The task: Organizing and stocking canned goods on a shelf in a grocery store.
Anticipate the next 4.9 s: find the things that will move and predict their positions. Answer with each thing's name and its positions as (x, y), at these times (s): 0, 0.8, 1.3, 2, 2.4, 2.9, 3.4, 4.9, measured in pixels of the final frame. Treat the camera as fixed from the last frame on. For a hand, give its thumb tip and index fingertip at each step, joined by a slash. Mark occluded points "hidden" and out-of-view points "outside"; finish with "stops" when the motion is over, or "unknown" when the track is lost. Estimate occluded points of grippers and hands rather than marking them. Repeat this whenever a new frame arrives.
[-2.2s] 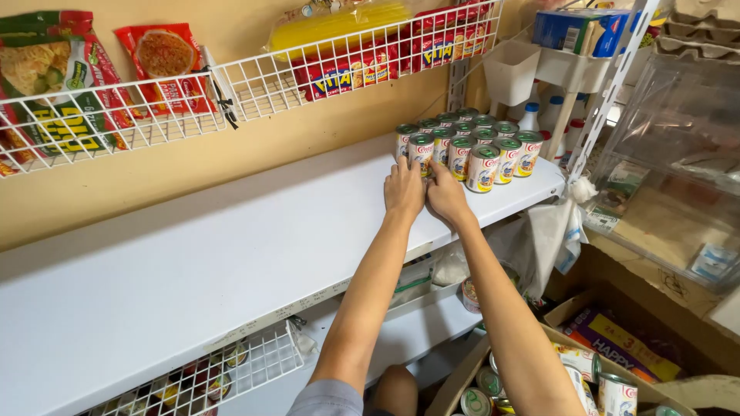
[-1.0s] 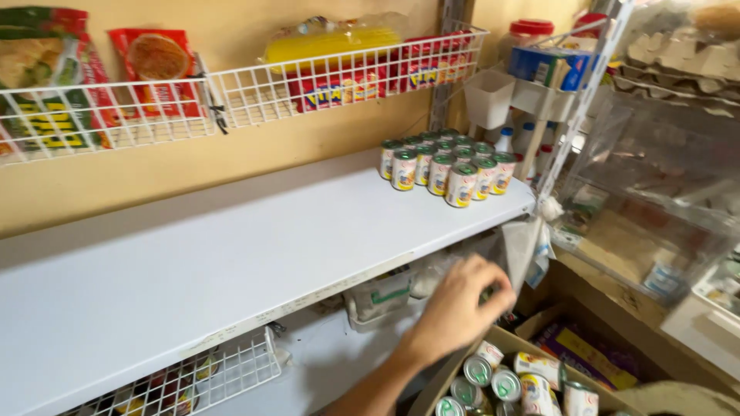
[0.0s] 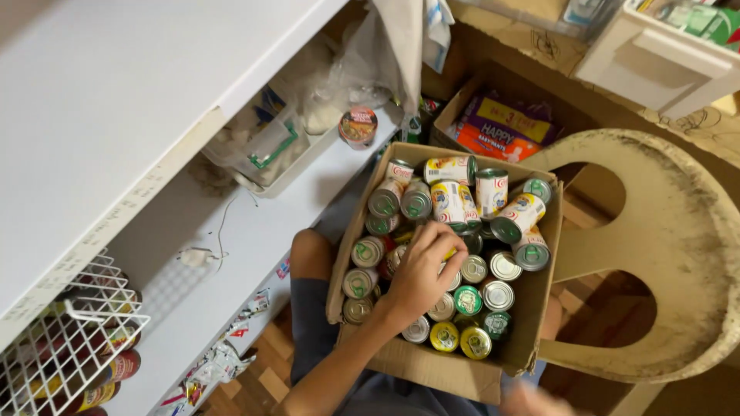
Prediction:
Century Tuna can with green lid: (449, 203) (449, 236) (455, 285) (431, 311) (405, 307) (346, 246) outside outside
left hand: (462, 253)/(458, 249) (439, 281)/(451, 243) (432, 328)/(450, 296) (431, 334)/(422, 311) (387, 335)/(384, 302) (316, 300)/(308, 254) (9, 82)/outside (196, 28)/outside

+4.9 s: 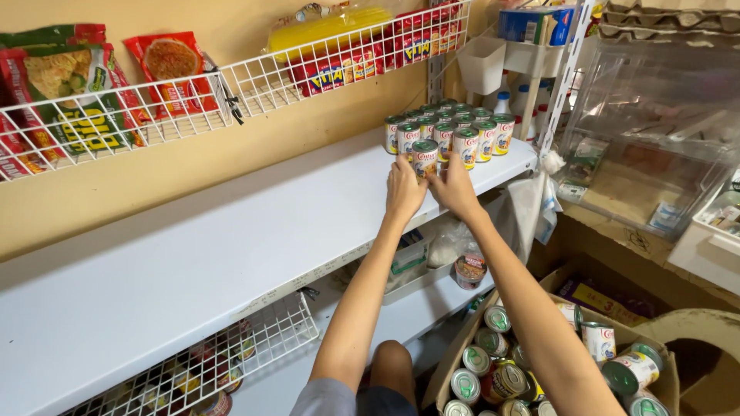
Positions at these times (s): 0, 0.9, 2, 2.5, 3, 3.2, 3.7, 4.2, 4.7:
left hand: (427, 178)/(407, 159) (425, 185)/(419, 166) (428, 188)/(424, 164) (427, 187)/(423, 164) (427, 188)/(420, 162) (426, 188)/(419, 163) (425, 187)/(419, 163) (427, 186)/(423, 163) (456, 182)/(459, 166)
right hand: (429, 174)/(442, 157) (437, 180)/(434, 168) (430, 187)/(432, 161) (428, 186)/(432, 161) (427, 187)/(428, 164) (427, 186)/(428, 164) (428, 186)/(425, 164) (429, 186)/(427, 166) (460, 188)/(456, 175)

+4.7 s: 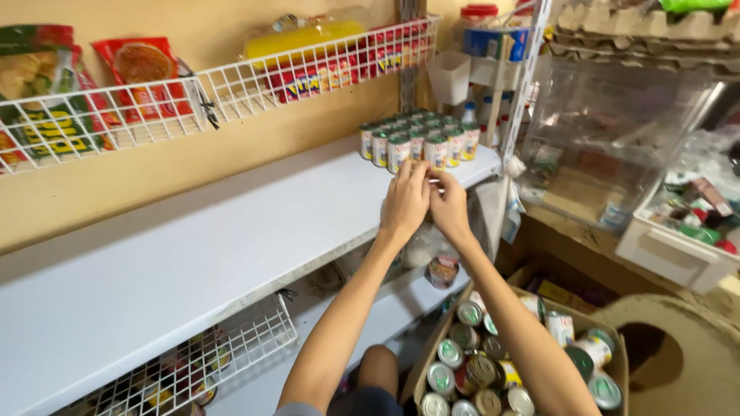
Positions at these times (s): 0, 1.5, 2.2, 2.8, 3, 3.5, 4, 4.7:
Century Tuna can with green lid: hidden (549, 356) (557, 388) outside outside outside outside (449, 258)
left hand: (427, 181)/(429, 167) (547, 389)/(560, 359) outside/(554, 380) outside outside outside outside/(480, 393) (443, 282)/(436, 241)
right hand: (431, 187)/(427, 176) (552, 398)/(563, 371) outside/(576, 389) outside outside outside outside/(502, 399) (463, 286)/(459, 237)

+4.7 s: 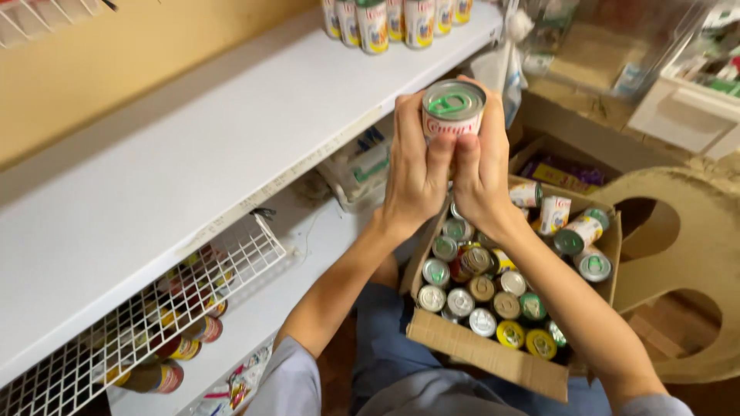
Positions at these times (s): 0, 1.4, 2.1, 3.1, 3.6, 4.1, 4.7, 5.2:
Century Tuna can with green lid: (452, 116) (382, 25) (386, 22) (387, 18) (387, 19) (386, 18) (387, 19) (393, 28)
left hand: (448, 135)/(436, 93) (384, 10)/(367, 15) (389, 43)/(376, 18) (392, 53)/(387, 15) (390, 53)/(387, 15) (391, 53)/(388, 15) (391, 52)/(389, 14) (391, 43)/(393, 21)
right hand: (471, 135)/(464, 85) (393, 10)/(396, 8) (395, 39)/(399, 29) (396, 46)/(396, 24) (394, 49)/(400, 22) (394, 49)/(398, 22) (394, 50)/(399, 22) (416, 47)/(418, 25)

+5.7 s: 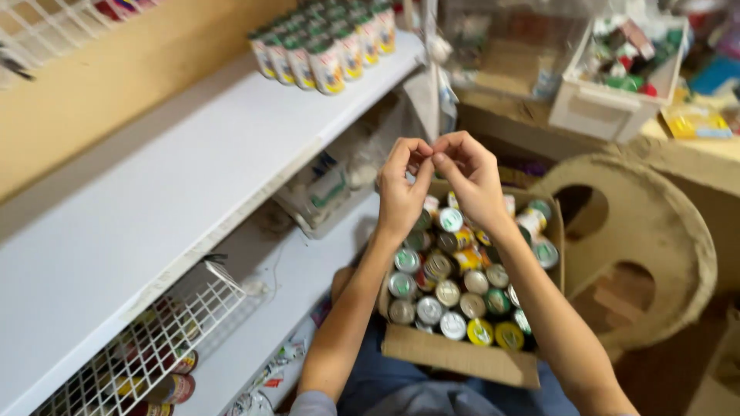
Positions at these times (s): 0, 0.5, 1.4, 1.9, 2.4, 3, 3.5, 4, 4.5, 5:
Century Tuna can with green lid: (543, 252) (547, 254) (552, 257) (541, 258) (535, 269) (494, 299) (440, 313) (421, 321) (417, 334) (407, 332)
left hand: (432, 156)/(427, 151) (518, 227)/(514, 220) (508, 269)/(505, 246) (487, 229)/(489, 218) (491, 272)/(497, 241) (470, 295)/(465, 267) (445, 330)/(425, 308) (422, 325)/(408, 314) (409, 336)/(403, 320) (403, 335)/(393, 316)
right hand: (436, 157)/(436, 152) (521, 230)/(522, 226) (513, 283)/(517, 259) (518, 296)/(533, 251) (517, 294)/(536, 251) (490, 330)/(502, 276) (451, 316)/(452, 296) (436, 337)/(441, 310) (429, 349)/(435, 315) (420, 343)/(425, 306)

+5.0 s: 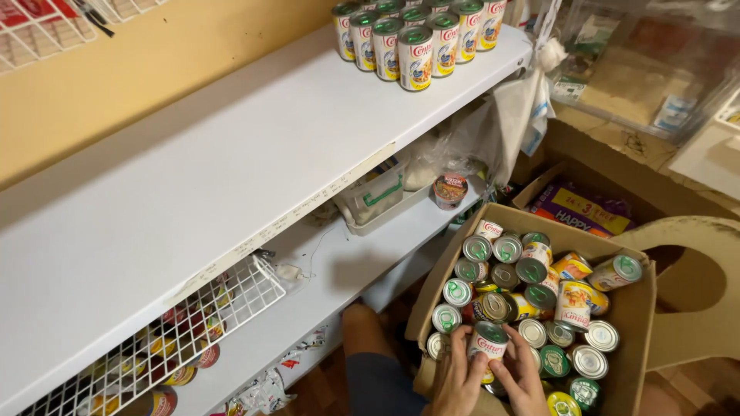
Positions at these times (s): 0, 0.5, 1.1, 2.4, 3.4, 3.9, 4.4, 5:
Century Tuna can with green lid: (487, 349) (454, 313) (349, 7) (334, 64) (333, 58) (329, 52) stops
left hand: (482, 352)/(470, 328) (443, 324)/(420, 277) (368, 42)/outside (349, 90)/(320, 66) (347, 94)/(334, 65) (345, 92)/(328, 71) (344, 95)/(332, 71) (347, 102)/(330, 68)
right hand: (492, 361)/(502, 324) (468, 323)/(456, 292) (379, 16)/outside (353, 79)/(352, 55) (358, 93)/(346, 68) (356, 87)/(341, 63) (349, 81)/(340, 64) (347, 83)/(337, 67)

